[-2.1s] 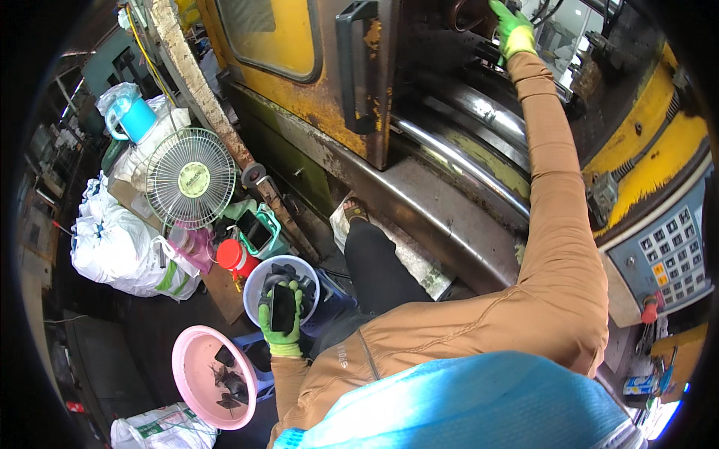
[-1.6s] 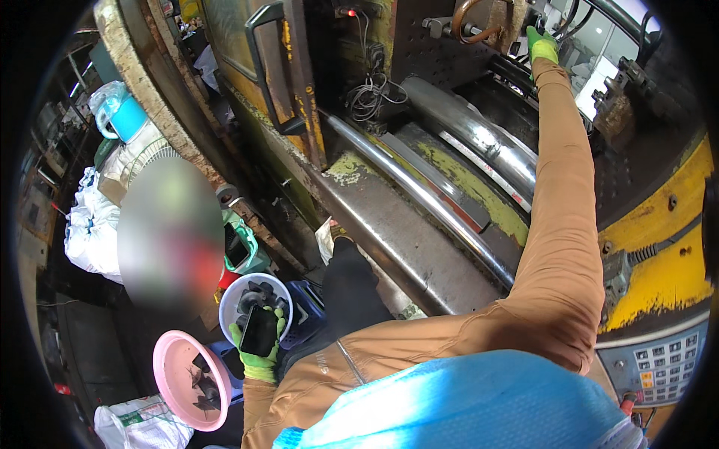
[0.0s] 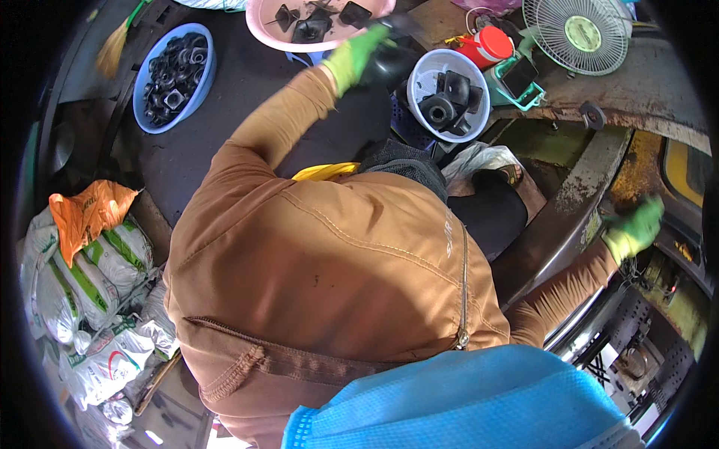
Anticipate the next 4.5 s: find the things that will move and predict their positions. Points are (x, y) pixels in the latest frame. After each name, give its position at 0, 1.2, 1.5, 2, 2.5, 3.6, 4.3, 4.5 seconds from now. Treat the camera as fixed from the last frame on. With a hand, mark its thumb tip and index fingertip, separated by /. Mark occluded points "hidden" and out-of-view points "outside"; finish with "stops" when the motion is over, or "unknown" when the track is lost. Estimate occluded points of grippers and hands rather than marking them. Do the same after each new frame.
black plastic horn-shaped part: (389, 54) (422, 112) (403, 113) (446, 115) hidden hidden hidden hidden
trimming knife with green and black handle: hidden (609, 256) (620, 283) (568, 348) (555, 371) (555, 382) stops
yellow and brown sliding machine door with window: (674, 191) (659, 247) (587, 350) stops
left hand: (384, 41)/(392, 45) (422, 114)/(428, 111) (414, 125)/(422, 121) (448, 95)/(451, 102) unknown
right hand: (648, 200)/(640, 192) (640, 284)/(641, 277) (648, 283)/(649, 272) (592, 366)/(603, 349) (565, 406)/(582, 391) (567, 403)/(584, 385) (564, 400)/(578, 385) (564, 398)/(577, 384)

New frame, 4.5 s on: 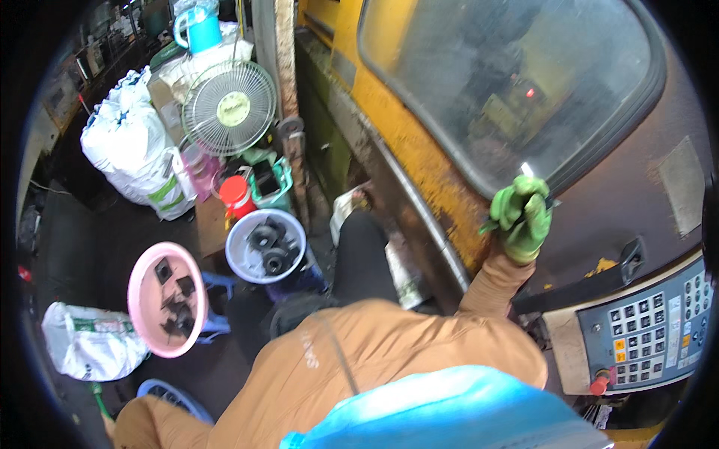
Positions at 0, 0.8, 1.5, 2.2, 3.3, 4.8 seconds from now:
black plastic horn-shaped part: hidden (215, 277) (294, 223) (298, 240) (300, 236) (298, 243)
trimming knife with green and black handle: (513, 218) (504, 216) (334, 253) hidden hidden hidden
left hand: (147, 313)/(105, 283) (198, 264)/(162, 210) (305, 233)/(286, 202) (311, 249)/(289, 224) (310, 244)/(292, 220) (309, 254)/(293, 222)
right hand: (534, 202)/(518, 184) (525, 196)/(509, 171) (326, 202)/(308, 219) (286, 253)/(279, 235) (292, 242)/(292, 221) (289, 249)/(281, 224)

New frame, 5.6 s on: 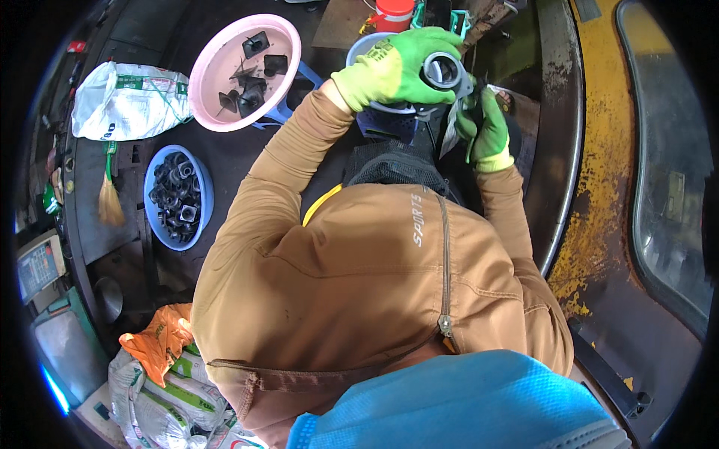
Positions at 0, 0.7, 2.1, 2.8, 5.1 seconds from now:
black plastic horn-shaped part: (442, 75) (411, 83) (433, 62) (424, 62) (384, 38)
trimming knife with green and black handle: (474, 118) hidden hidden (477, 127) (509, 113)
left hand: (448, 98)/(464, 57) (403, 39)/(439, 56) (432, 82)/(439, 19) (436, 100)/(412, 9) (367, 23)/outside
right hand: (480, 90)/(458, 81) (474, 92)/(466, 75) (451, 99)/(435, 92) (493, 69)/(459, 71) (521, 86)/(492, 79)

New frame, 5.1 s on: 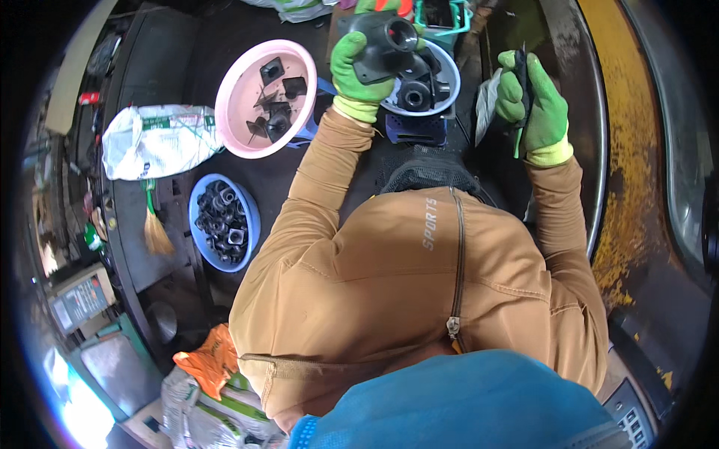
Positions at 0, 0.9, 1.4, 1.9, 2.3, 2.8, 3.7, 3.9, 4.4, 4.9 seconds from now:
black plastic horn-shaped part: (380, 45) (344, 73) (313, 71) (304, 199) hidden hidden hidden hidden hidden hidden
black plastic horn-shaped part: hidden hidden hidden hidden hidden (412, 73) (449, 76) (453, 85) (464, 89) (457, 104)
trimming knife with green and black handle: (521, 95) (482, 79) (459, 72) (453, 112) (456, 107) (480, 89) (455, 112) (462, 123) hidden hidden
left hand: (357, 34)/outside (365, 100)/(325, 18) (311, 83)/(291, 38) (307, 199)/(302, 198) (242, 187)/(236, 178) (410, 79)/(412, 69) (453, 88)/(438, 57) (463, 95)/(451, 57) (474, 98)/(460, 66) (465, 123)/(469, 90)
right hand: (527, 64)/(497, 63) (399, 89)/(390, 91) (464, 37)/(433, 38) (451, 123)/(447, 109) (447, 85)/(438, 84) (524, 71)/(487, 68) (470, 72)/(457, 60) (483, 70)/(454, 60) (441, 92)/(448, 69) (443, 135)/(440, 95)

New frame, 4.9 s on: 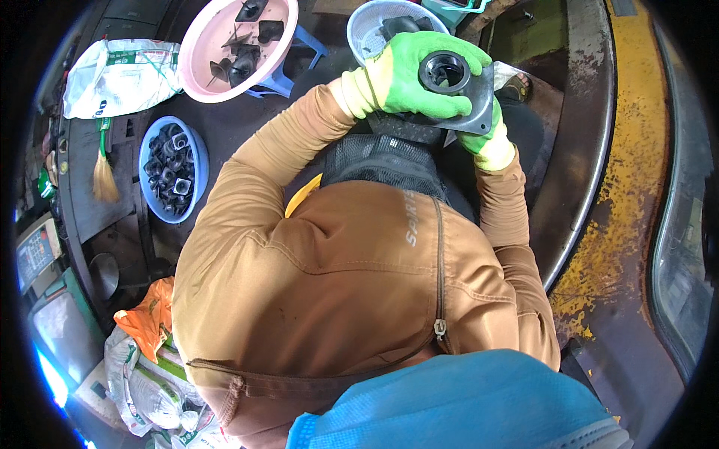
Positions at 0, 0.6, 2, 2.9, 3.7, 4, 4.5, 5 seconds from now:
black plastic horn-shaped part: (455, 85) (476, 60) (458, 82) (481, 64) (461, 108) (436, 141) (439, 47) (412, 60)
trimming knife with green and black handle: hidden hidden hidden hidden hidden hidden (469, 80) (486, 58)
left hand: (461, 109)/(476, 73) (469, 87)/(491, 39) (466, 104)/(486, 69) (472, 93)/(497, 42) (463, 136)/(497, 104) (406, 170)/(467, 156) (442, 73)/(447, 10) (389, 12)/(439, 27)
right hand: (426, 116)/(435, 71) (434, 73)/(453, 41) (455, 86)/(456, 47) (451, 81)/(468, 40) (430, 130)/(432, 76) (443, 134)/(413, 113) (479, 57)/(461, 47) (481, 59)/(478, 47)

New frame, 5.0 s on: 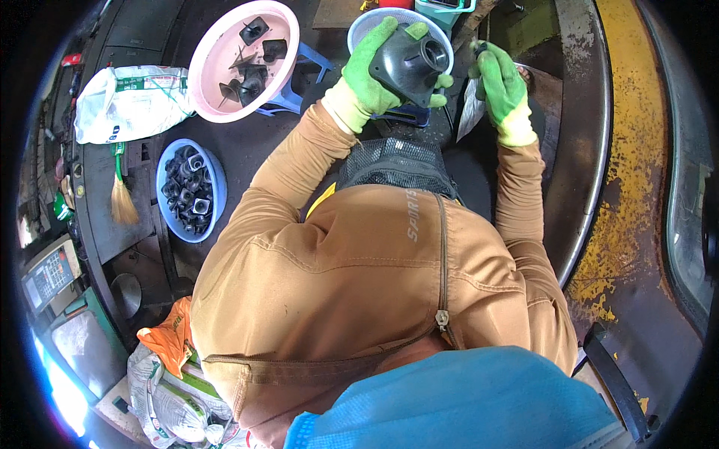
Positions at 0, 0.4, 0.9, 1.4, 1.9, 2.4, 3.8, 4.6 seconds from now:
black plastic horn-shaped part: (410, 64) (405, 82) (400, 75) (396, 56) (410, 57) (293, 53) hidden hidden
trimming knife with green and black handle: (480, 54) hidden hidden hidden (453, 129) (445, 79) (485, 71) (486, 71)
left hand: (382, 22)/(431, 30) (398, 35)/(441, 62) (392, 29)/(427, 29) (384, 49)/outside (408, 96)/(417, 51) (259, 56)/(274, 35) (284, 93)/(288, 85) (395, 35)/(394, 27)
right hand: (475, 56)/(471, 45) (457, 77)/(441, 58) (452, 92)/(445, 70) (433, 87)/(421, 70) (458, 76)/(431, 89) (448, 52)/(440, 55) (485, 39)/(472, 37) (484, 45)/(476, 49)

